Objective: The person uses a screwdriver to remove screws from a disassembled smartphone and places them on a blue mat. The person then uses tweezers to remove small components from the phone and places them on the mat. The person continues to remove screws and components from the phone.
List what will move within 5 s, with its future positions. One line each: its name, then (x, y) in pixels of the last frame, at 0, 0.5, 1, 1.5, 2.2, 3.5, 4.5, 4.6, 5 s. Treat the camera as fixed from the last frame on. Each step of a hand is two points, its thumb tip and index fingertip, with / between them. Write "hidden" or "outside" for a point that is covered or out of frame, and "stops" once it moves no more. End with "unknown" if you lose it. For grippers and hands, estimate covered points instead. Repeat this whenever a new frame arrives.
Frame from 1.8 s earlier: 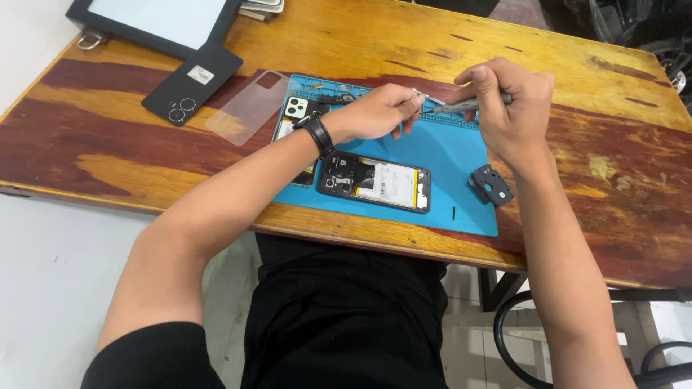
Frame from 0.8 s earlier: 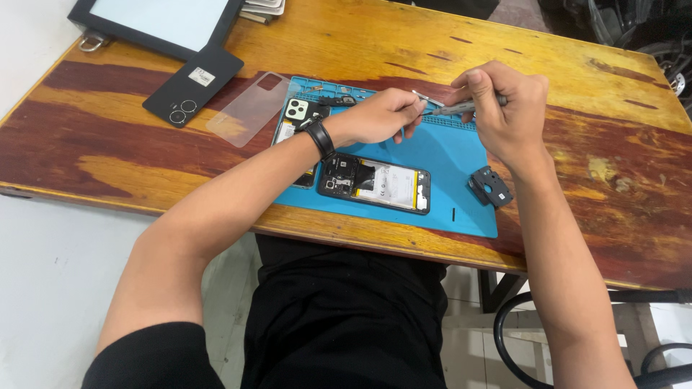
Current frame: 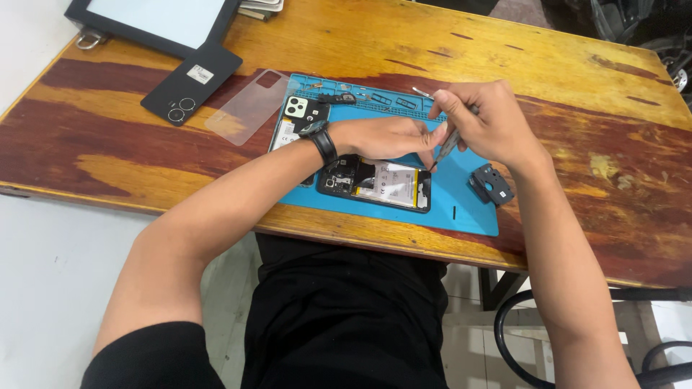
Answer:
gray precision screwdriver: (452, 140) (450, 143) (449, 144) (449, 144) (451, 144) (470, 100) stops
left hand: (440, 134)/(427, 171) (428, 109)/(424, 162) (363, 75)/(354, 83) (362, 122)/(362, 110) (365, 112)/(366, 107) (423, 88)/(412, 103) stops
right hand: (437, 95)/(436, 115) (436, 97)/(432, 116) (433, 104)/(436, 115) (427, 108)/(425, 125) (429, 110)/(435, 126) (480, 60)/(464, 81) (476, 64)/(462, 83) (476, 62)/(463, 81) (490, 60)/(468, 80)

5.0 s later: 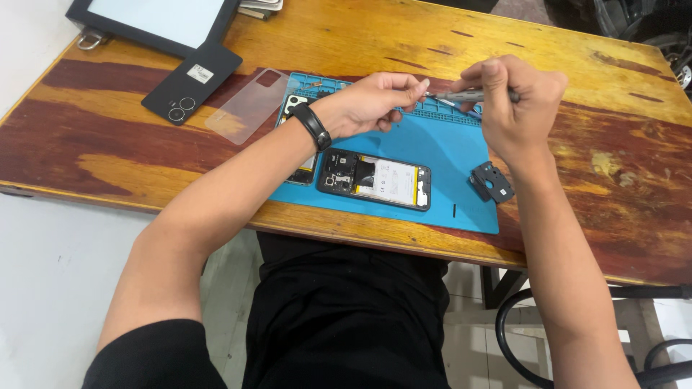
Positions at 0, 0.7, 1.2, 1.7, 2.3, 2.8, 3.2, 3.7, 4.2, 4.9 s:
gray precision screwdriver: (472, 96) (475, 96) (474, 97) (474, 97) (475, 97) (480, 98) (458, 130) (446, 146) (442, 144) (441, 148)
left hand: (427, 84)/(415, 105) (429, 85)/(417, 109) (429, 84)/(419, 108) (429, 85)/(419, 109) (431, 88)/(419, 110) (426, 78)/(421, 111) (442, 128)/(423, 166) (444, 149)/(418, 181) (441, 156)/(416, 180) (400, 98)/(383, 122)
right hand: (490, 59)/(468, 79) (493, 52)/(472, 78) (491, 54)/(471, 77) (494, 55)/(471, 79) (495, 55)/(470, 78) (497, 49)/(474, 79) (455, 73)/(446, 107) (426, 102)/(427, 123) (422, 108)/(424, 128) (426, 107)/(416, 133)

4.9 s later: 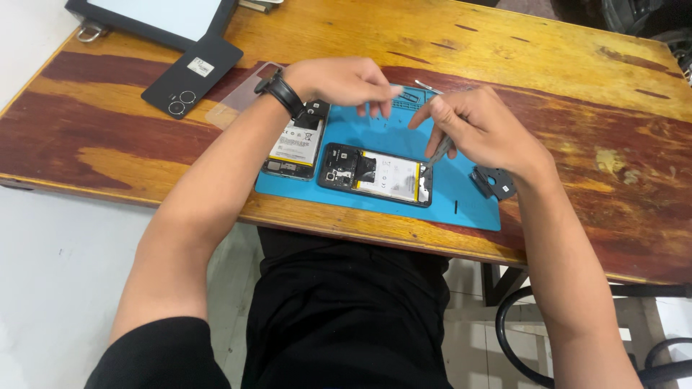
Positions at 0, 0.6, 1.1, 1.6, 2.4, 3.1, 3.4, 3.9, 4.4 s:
gray precision screwdriver: (443, 145) (443, 145) (442, 147) (440, 148) (439, 147) (470, 95) (470, 95) (473, 94) (477, 92)
left hand: (402, 93)/(384, 117) (372, 123)/(366, 106) (373, 123)/(365, 114) (398, 96)/(381, 102) (418, 80)/(409, 99) (426, 85)/(413, 111) (427, 89)/(415, 115) (428, 88)/(417, 114) (432, 86)/(420, 113)
right hand: (429, 102)/(418, 129) (423, 106)/(423, 121) (425, 105)/(419, 125) (420, 106)/(421, 122) (417, 106)/(418, 127) (499, 53)/(465, 76) (497, 52)/(463, 77) (499, 50)/(466, 80) (504, 46)/(472, 77)

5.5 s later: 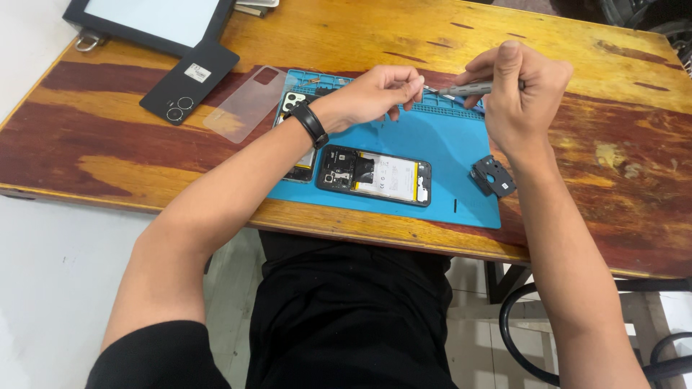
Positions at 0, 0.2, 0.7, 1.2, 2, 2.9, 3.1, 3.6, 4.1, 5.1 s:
gray precision screwdriver: (477, 89) (474, 90) (473, 90) (474, 90) (474, 114) (437, 166) (434, 169) (444, 180) (461, 189) (467, 175)
left hand: (424, 81)/(417, 103) (423, 78)/(415, 103) (427, 81)/(416, 107) (425, 80)/(414, 106) (436, 139)/(426, 148) (401, 219)/(425, 204) (400, 215)/(422, 200) (409, 149)/(417, 148) (375, 117)/(384, 107) (405, 94)/(393, 93)
right hand: (506, 42)/(470, 74) (501, 45)/(467, 75) (502, 45)/(466, 75) (502, 46)/(468, 75) (512, 36)/(470, 77) (408, 129)/(412, 159) (406, 139)/(408, 163) (424, 156)/(437, 155) (478, 145)/(448, 156) (454, 128)/(460, 149)

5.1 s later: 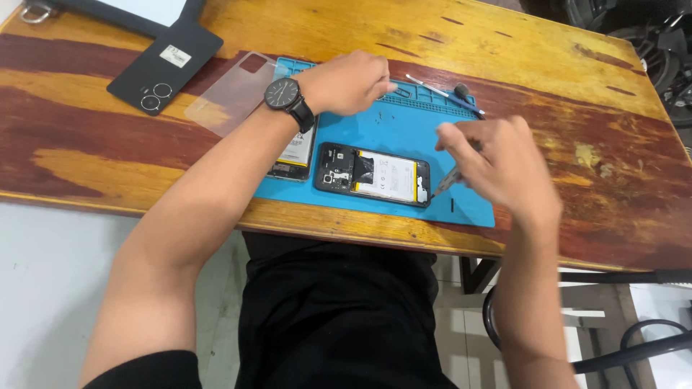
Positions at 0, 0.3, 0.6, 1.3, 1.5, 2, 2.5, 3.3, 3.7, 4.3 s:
gray precision screwdriver: (454, 175) (474, 96) (459, 68) (456, 75) (457, 75) (458, 76) (462, 78) (469, 105) (492, 82) (491, 82)
left hand: (389, 87)/(376, 86) (404, 90)/(396, 94) (405, 58)/(405, 74) (400, 60)/(402, 79) (402, 61)/(402, 80) (403, 59)/(404, 79) (409, 68)/(402, 83) (424, 134)/(421, 131) (420, 91)/(419, 97) (421, 91)/(420, 99)
right hand: (443, 127)/(447, 148) (459, 65)/(467, 95) (475, 39)/(458, 63) (472, 46)/(456, 67) (473, 44)/(457, 66) (472, 45)/(457, 66) (475, 44)/(463, 65) (476, 54)/(469, 91) (535, 32)/(500, 75) (530, 35)/(502, 75)

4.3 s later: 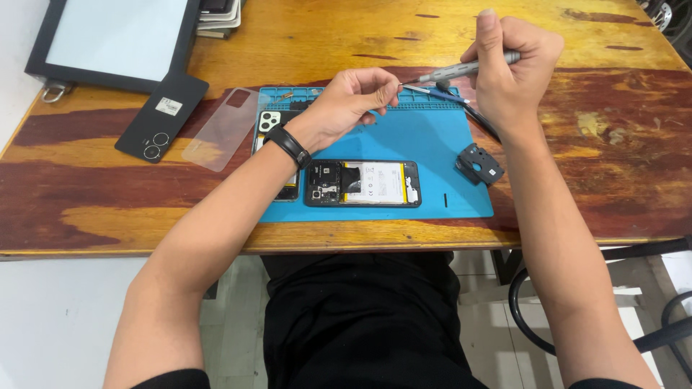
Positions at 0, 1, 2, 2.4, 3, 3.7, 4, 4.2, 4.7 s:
gray precision screwdriver: (461, 69) (470, 73) (455, 81) (454, 82) (450, 85) (432, 135) (429, 142) stops
left hand: (396, 90)/(398, 99) (402, 101)/(401, 105) (401, 103)/(397, 107) (399, 103)/(397, 106) (397, 110)/(396, 107) (415, 182)/(410, 172) (410, 197)/(410, 179) (406, 200)/(410, 178) (342, 106)/(355, 104)
right hand: (486, 15)/(472, 59) (490, 12)/(483, 69) (470, 29)/(469, 72) (466, 27)/(467, 72) (455, 33)/(469, 78) (403, 102)/(438, 117) (396, 113)/(430, 125) (393, 115)/(421, 128) (394, 117)/(411, 122)

